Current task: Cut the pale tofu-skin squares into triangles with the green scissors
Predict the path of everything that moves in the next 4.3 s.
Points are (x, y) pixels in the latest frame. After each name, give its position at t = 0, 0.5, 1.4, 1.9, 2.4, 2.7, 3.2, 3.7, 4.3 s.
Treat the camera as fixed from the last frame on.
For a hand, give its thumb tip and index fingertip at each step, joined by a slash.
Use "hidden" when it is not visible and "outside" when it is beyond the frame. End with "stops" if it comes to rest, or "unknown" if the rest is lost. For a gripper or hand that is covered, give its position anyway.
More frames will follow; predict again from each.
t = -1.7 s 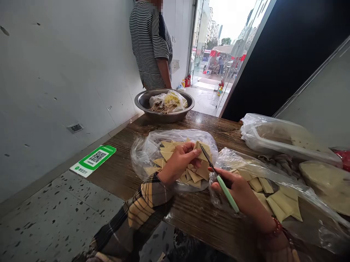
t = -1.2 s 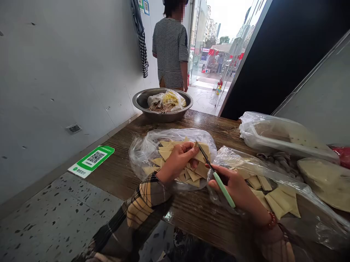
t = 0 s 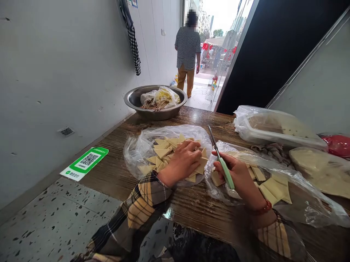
green-handled scissors: (221, 159) (224, 158) (219, 165) (217, 167) (216, 168) (215, 170) (216, 172) stops
pale tofu-skin square: (201, 164) (191, 143) (187, 136) (188, 137) (183, 133) (186, 138) (188, 137) (190, 140) (190, 140)
left hand: (199, 162)/(201, 158) (191, 143)/(186, 141) (188, 140)/(180, 126) (188, 140)/(184, 138) (187, 139)/(183, 135) (189, 141)/(187, 139) (192, 141)/(188, 140) (194, 143)/(190, 141) (194, 144)/(191, 142)
right hand: (212, 162)/(211, 153) (215, 161)/(212, 152) (210, 168)/(207, 157) (209, 174)/(207, 159) (207, 175)/(206, 160) (207, 177)/(205, 160) (209, 180)/(205, 164) (208, 181)/(203, 165) (208, 181)/(202, 167)

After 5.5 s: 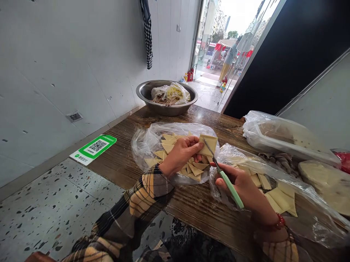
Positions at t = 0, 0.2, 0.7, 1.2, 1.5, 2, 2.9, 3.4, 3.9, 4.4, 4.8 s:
green-handled scissors: (222, 173) (222, 172) (220, 172) (220, 171) (226, 166) (246, 161) (258, 152) (261, 152) (250, 154) (235, 171) (230, 172)
pale tofu-skin square: (207, 146) (206, 146) (204, 148) (204, 152) (195, 140) (190, 137) hidden hidden hidden hidden hidden
folded tofu-skin strip: hidden hidden hidden hidden hidden (228, 180) (228, 175) (234, 178) (211, 155) (209, 139) (202, 133)
left hand: (208, 145)/(205, 148) (207, 144)/(204, 148) (205, 143)/(201, 147) (209, 146)/(201, 151) (198, 138)/(196, 141) (189, 133)/(188, 129) (229, 175)/(228, 171) (243, 187)/(235, 184) (222, 163)/(213, 158) (211, 142)/(205, 137) (202, 135)/(199, 132)
right hand: (213, 179)/(210, 166) (213, 177)/(211, 166) (213, 179)/(210, 165) (213, 176)/(210, 164) (217, 170)/(214, 160) (235, 163)/(232, 151) (255, 151)/(245, 142) (258, 153)/(247, 145) (249, 157)/(240, 143) (228, 180)/(222, 160) (224, 180)/(220, 164)

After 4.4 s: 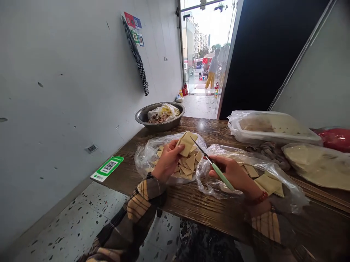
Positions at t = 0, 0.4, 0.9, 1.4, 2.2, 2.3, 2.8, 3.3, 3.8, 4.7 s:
green-handled scissors: (213, 165) (213, 168) (212, 170) (211, 169) (210, 169) (209, 167) (212, 165) (211, 166) (209, 168) (207, 169)
folded tofu-skin strip: (187, 143) (183, 140) (187, 146) (188, 150) (187, 154) (187, 155) (187, 150) (181, 144) (184, 144) (186, 146)
left hand: (186, 146)/(184, 143) (181, 142)/(181, 140) (186, 147)/(186, 147) (188, 149)/(191, 151) (191, 152)/(192, 155) (191, 153)/(192, 156) (188, 150)/(190, 148) (181, 145)/(183, 143) (186, 147)/(187, 145) (188, 149)/(189, 148)
right hand: (207, 173)/(204, 159) (208, 174)/(206, 163) (206, 176)/(205, 164) (205, 175)/(203, 166) (205, 175)/(203, 165) (205, 175)/(202, 165) (205, 169)/(204, 161) (204, 172)/(203, 160) (203, 174)/(203, 164) (201, 176)/(198, 167)

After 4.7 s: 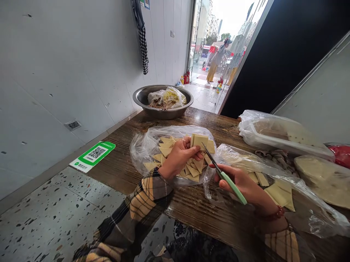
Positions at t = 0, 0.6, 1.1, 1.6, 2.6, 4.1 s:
green-handled scissors: (222, 173) (223, 173) (221, 172) (220, 171) (219, 172) (231, 160)
folded tofu-skin strip: (200, 143) (200, 143) (199, 142) (203, 147) (205, 153) hidden
left hand: (203, 147)/(202, 146) (204, 147)/(200, 145) (201, 144)/(198, 148) (205, 149)/(202, 154) (205, 151)/(199, 157) (208, 148)/(207, 146)
right hand: (216, 182)/(208, 168) (216, 181)/(211, 169) (215, 180)/(212, 166) (213, 179)/(210, 165) (214, 179)/(210, 165) (225, 161)/(219, 154)

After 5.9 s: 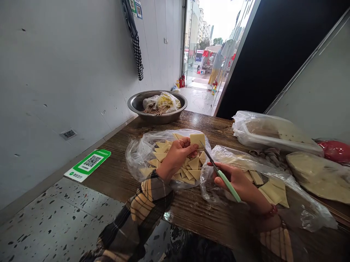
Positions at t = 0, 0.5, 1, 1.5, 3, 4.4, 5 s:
green-handled scissors: (219, 172) (219, 171) (219, 171) (218, 171) (237, 157) (268, 143) (249, 150)
pale tofu-skin square: (197, 141) (197, 143) (201, 148) (202, 150) hidden hidden hidden
left hand: (201, 145)/(199, 146) (200, 146)/(199, 146) (202, 148)/(201, 152) (202, 149)/(201, 152) (203, 158)/(208, 156) (239, 166)/(239, 166) (224, 174)/(215, 171)
right hand: (212, 179)/(206, 166) (212, 178)/(208, 166) (212, 177)/(209, 165) (212, 178)/(208, 165) (229, 159)/(226, 150) (270, 141)/(254, 132) (247, 152)/(237, 142)

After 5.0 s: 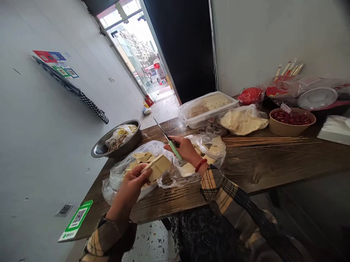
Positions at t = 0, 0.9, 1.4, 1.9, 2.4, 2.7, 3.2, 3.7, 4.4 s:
green-handled scissors: (170, 143) (170, 167) (169, 167) (170, 167) (169, 167) (168, 167) (168, 164) (170, 167) (168, 169)
folded tofu-skin strip: (158, 167) (133, 157) (143, 159) (141, 161) (145, 166) (146, 166) (140, 163) (135, 162) (139, 162)
left hand: (153, 170)/(153, 171) (131, 161)/(133, 160) (140, 163)/(143, 161) (139, 164)/(143, 163) (142, 164)/(148, 163) (143, 164)/(148, 164) (140, 164)/(142, 163) (133, 164)/(138, 161) (139, 163)/(142, 161)
right hand: (162, 147)/(164, 141) (167, 175)/(165, 165) (165, 176)/(165, 166) (165, 175)/(166, 168) (164, 176)/(165, 167) (164, 176)/(164, 169) (163, 172)/(165, 164) (166, 175)/(165, 164) (163, 179)/(165, 168)

